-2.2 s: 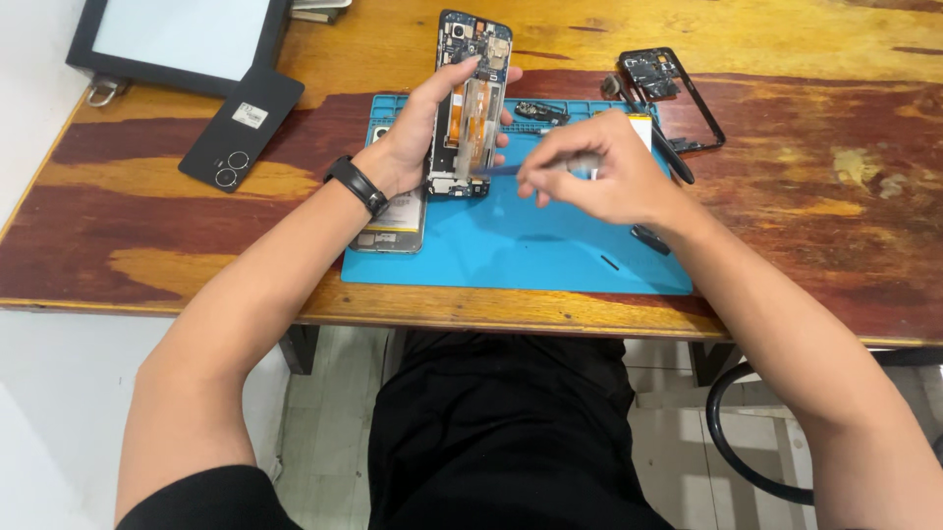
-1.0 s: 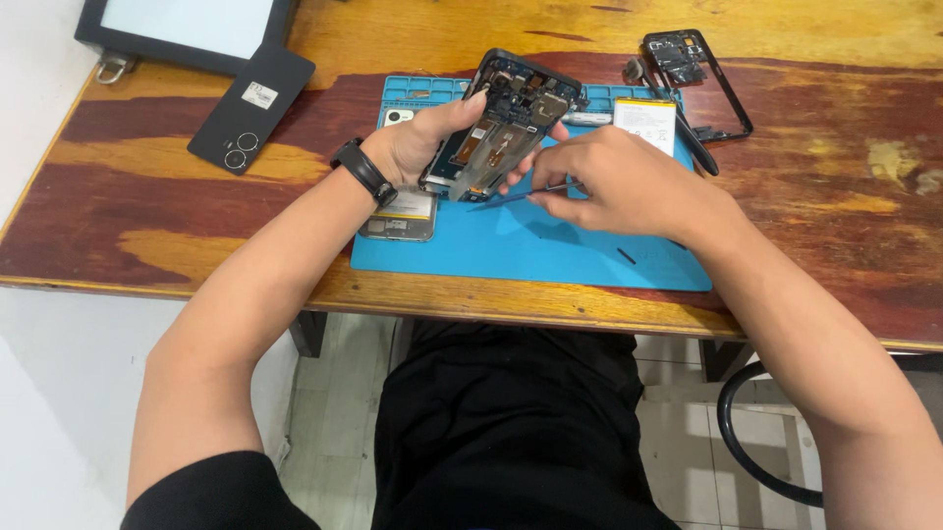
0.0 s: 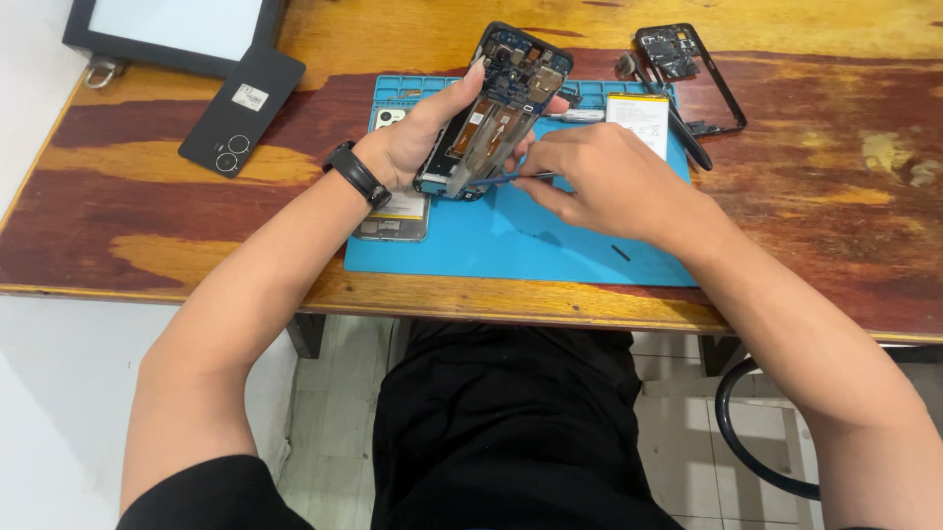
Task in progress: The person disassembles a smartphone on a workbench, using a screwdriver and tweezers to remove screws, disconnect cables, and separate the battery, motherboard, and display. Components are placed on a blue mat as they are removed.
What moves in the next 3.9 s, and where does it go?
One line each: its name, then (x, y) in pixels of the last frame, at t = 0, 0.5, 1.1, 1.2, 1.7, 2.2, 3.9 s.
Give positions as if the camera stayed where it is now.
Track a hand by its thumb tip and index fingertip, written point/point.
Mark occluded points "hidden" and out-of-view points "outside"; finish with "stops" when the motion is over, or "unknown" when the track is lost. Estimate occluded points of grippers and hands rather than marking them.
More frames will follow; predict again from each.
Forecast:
smartphone chassis with exposed circuitry: (494, 113) (494, 112) (471, 95) (481, 99) (489, 104) (480, 108) outside
blue plastic pry tool: (519, 177) (520, 175) (511, 169) (511, 165) (506, 169) (519, 160) (656, 286)
small black circuit board: (464, 191) (464, 191) (465, 185) (468, 188) (481, 233) (605, 452) hidden
left hand: (477, 65)/(552, 82) (475, 60)/(554, 80) (469, 11)/(514, 91) (480, 21)/(523, 94) (489, 36)/(540, 94) (481, 24)/(527, 93) outside
right hand: (522, 190)/(528, 177) (520, 190)/(529, 177) (534, 181)/(529, 174) (531, 173)/(531, 164) (524, 170)/(516, 160) (533, 157)/(538, 148) (663, 281)/(620, 266)

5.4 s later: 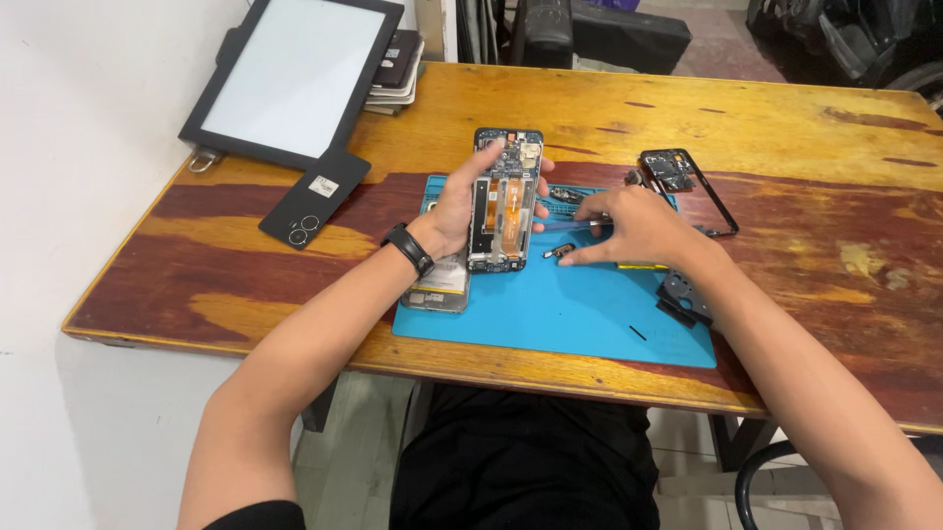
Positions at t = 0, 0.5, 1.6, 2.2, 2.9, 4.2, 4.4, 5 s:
smartphone chassis with exposed circuitry: (504, 200) (503, 197) (496, 197) (493, 198) (457, 164) (467, 169) (459, 164) (460, 165)
blue plastic pry tool: (578, 224) (593, 170) hidden hidden hidden hidden hidden hidden
metal blade tool with dark handle: hidden hidden hidden (560, 226) (546, 221) (542, 234) (543, 230) (541, 225)
small black circuit board: (560, 252) (552, 215) stops
left hand: (494, 136)/(550, 163) (506, 140)/(541, 168) (497, 134)/(525, 169) (495, 136)/(523, 168) (435, 110)/(470, 114) (455, 118)/(479, 123) (442, 114)/(469, 117) (440, 113)/(473, 118)
right hand: (570, 265)/(584, 227) (584, 191)/(609, 193) (555, 254)/(554, 240) (579, 216)/(559, 223) (570, 239)/(543, 218) (552, 241)/(539, 241) stops

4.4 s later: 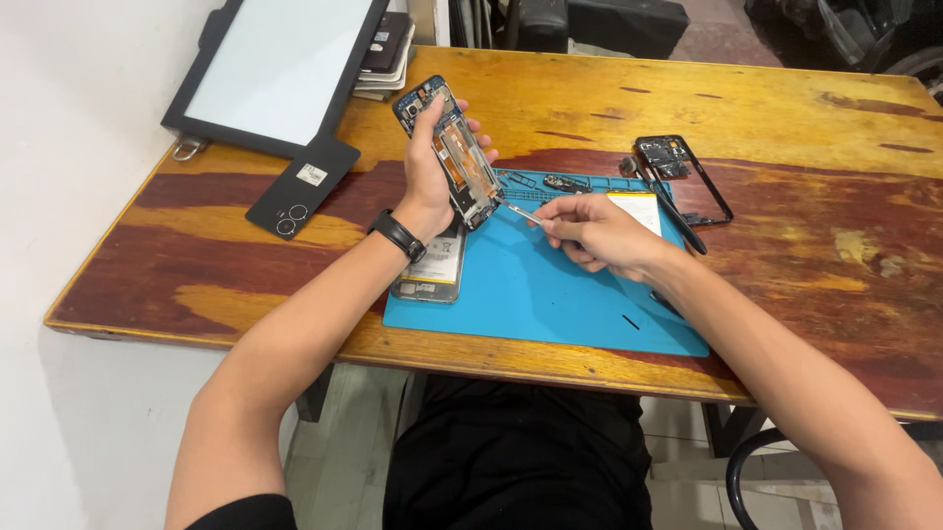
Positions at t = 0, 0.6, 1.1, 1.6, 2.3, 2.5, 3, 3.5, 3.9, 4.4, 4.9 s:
smartphone chassis with exposed circuitry: (452, 153) (454, 154) (458, 151) (466, 155) (452, 147) (456, 147) (459, 149) (476, 158) (458, 147) stops
left hand: (435, 101)/(463, 105) (433, 100)/(467, 106) (443, 100)/(474, 103) (461, 110)/(486, 110) (434, 94)/(468, 98) (442, 98)/(473, 101) (451, 101)/(482, 102) (477, 118)/(500, 113) (444, 100)/(478, 98) (425, 91)/(467, 92) (442, 98)/(480, 95)

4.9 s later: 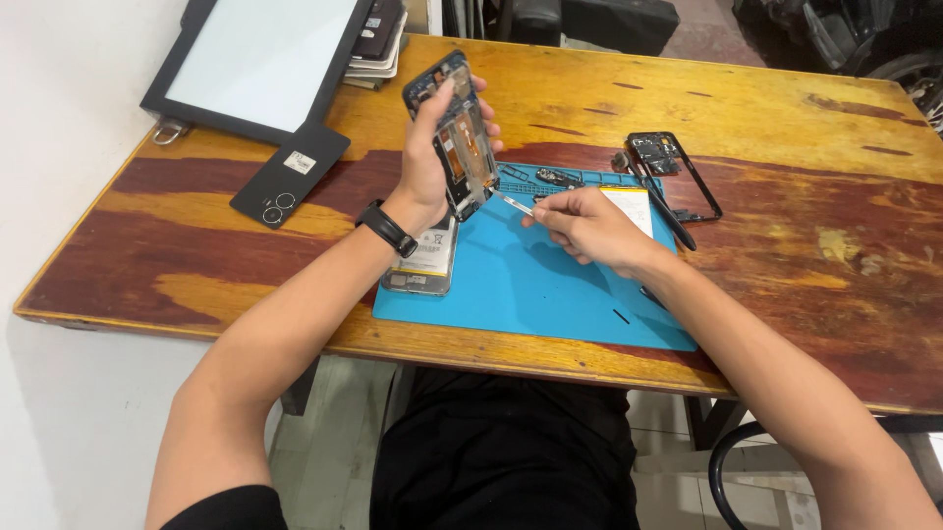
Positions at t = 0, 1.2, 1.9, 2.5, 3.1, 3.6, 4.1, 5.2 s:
smartphone chassis with exposed circuitry: (455, 135) (458, 133) (442, 126) (445, 128) (449, 132) (454, 135) (487, 159) (495, 176)
left hand: (442, 87)/(480, 86) (449, 97)/(484, 88) (406, 73)/(455, 69) (368, 71)/(460, 70) (375, 69)/(470, 77) (382, 68)/(482, 79) (440, 87)/(509, 111) (453, 100)/(516, 128)
right hand: (537, 212)/(525, 228) (530, 209)/(525, 228) (532, 205)/(524, 215) (535, 201)/(533, 219) (534, 199)/(535, 220) (525, 225)/(552, 232) (520, 234)/(527, 218) (533, 217)/(547, 226)

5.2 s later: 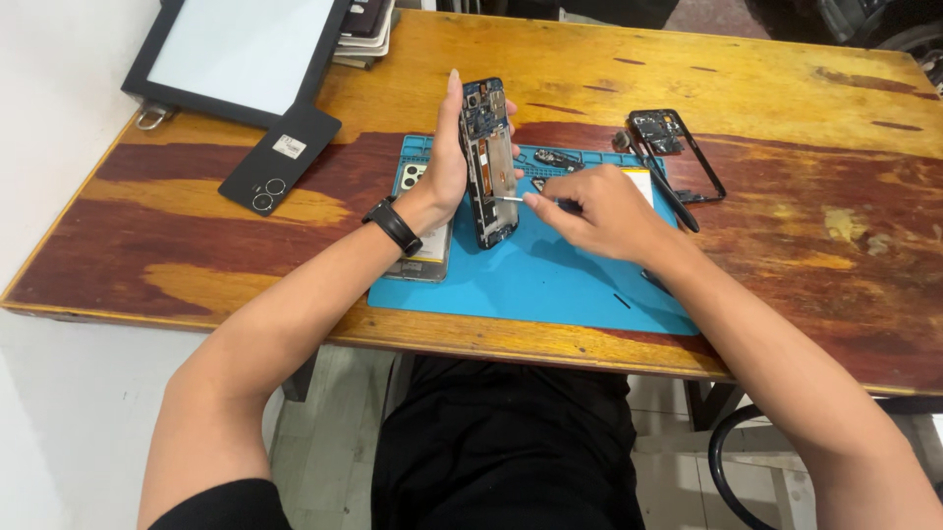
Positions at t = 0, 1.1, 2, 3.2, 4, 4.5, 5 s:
smartphone chassis with exposed circuitry: (491, 162) (510, 165) (538, 167) (547, 203) stops
metal blade tool with dark handle: (536, 202) (566, 134) (580, 128) hidden hidden hidden hidden
left hand: (446, 82)/(512, 111) (510, 109)/(505, 113) (390, 54)/(477, 80) (401, 54)/(503, 85) (405, 59)/(504, 88) (406, 61)/(505, 92) (397, 60)/(501, 86)
right hand: (530, 204)/(545, 214) (511, 231)/(559, 175) (533, 207)/(580, 161) unknown

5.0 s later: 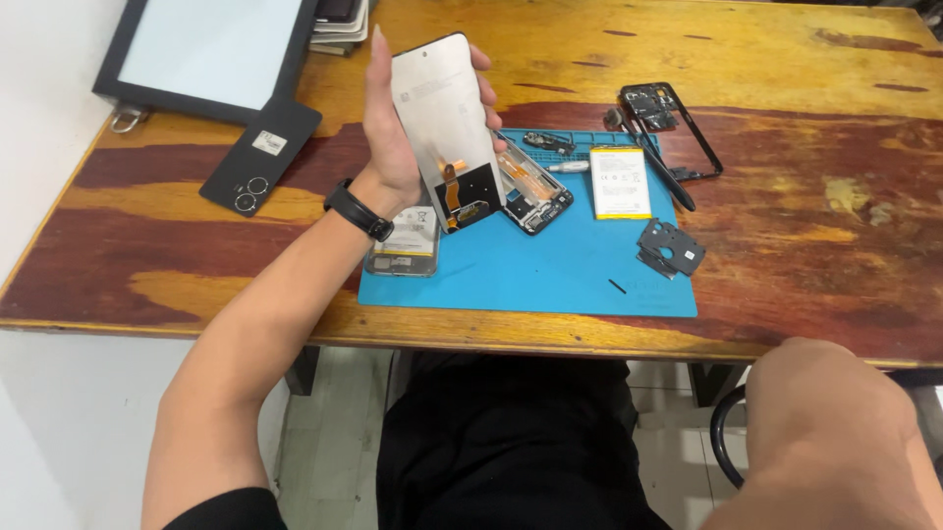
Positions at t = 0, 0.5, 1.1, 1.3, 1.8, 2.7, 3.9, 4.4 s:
phone display panel with orange flex cable: (446, 132) (443, 128) (480, 171) (483, 184) stops
metal blade tool with dark handle: hidden hidden (532, 143) (549, 130) (550, 150) (536, 199) (547, 202) (547, 200)
left hand: (367, 43)/(481, 67) (359, 35)/(474, 69) (430, 64)/(528, 91) (445, 72)/(534, 97) (449, 80)/(529, 108) (459, 97)/(530, 112) (465, 100)/(527, 113) (466, 100)/(527, 112)

